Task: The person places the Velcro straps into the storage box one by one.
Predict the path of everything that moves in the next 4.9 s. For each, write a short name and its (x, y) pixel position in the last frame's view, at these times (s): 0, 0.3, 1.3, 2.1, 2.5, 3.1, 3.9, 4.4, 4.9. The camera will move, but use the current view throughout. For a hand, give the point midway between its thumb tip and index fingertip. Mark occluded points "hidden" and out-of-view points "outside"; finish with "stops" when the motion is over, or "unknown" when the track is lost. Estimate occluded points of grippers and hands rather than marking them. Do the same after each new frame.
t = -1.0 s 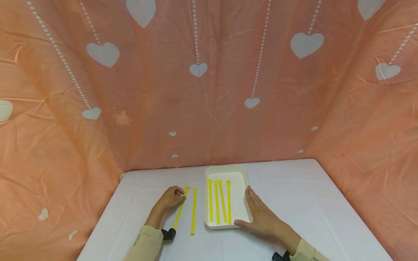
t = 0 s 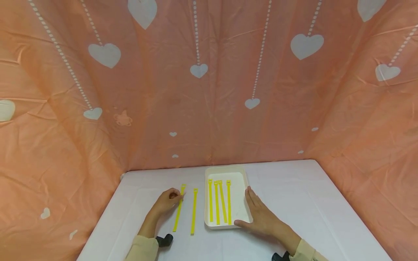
yellow Velcro strap: (179, 208) (179, 208) (187, 197) (203, 192) (211, 192) (224, 193) (237, 194) (243, 198) (244, 199)
left hand: (179, 197) (177, 196) (184, 184) (200, 179) (209, 178) (221, 178) (232, 182) (237, 186) (238, 188)

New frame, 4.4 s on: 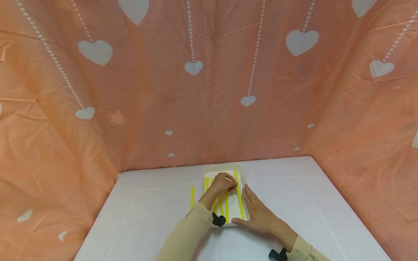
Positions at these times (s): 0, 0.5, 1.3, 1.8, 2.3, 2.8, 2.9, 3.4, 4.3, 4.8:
left hand: (234, 184) (235, 186) (235, 186) (236, 187) (234, 186) (235, 186) (236, 186) (235, 183) (201, 180) (190, 189)

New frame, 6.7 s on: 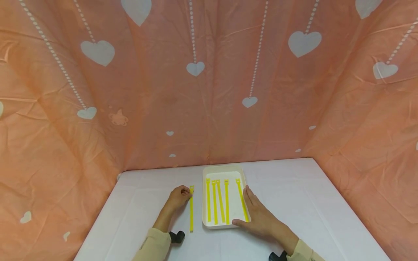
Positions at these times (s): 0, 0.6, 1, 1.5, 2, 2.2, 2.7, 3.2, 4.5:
yellow Velcro strap: (192, 209) (191, 209) (188, 209) (189, 202) (194, 189) (200, 187) (213, 190) (226, 194) (235, 197)
left hand: (188, 195) (186, 194) (185, 191) (186, 184) (190, 172) (193, 170) (207, 172) (221, 176) (230, 183)

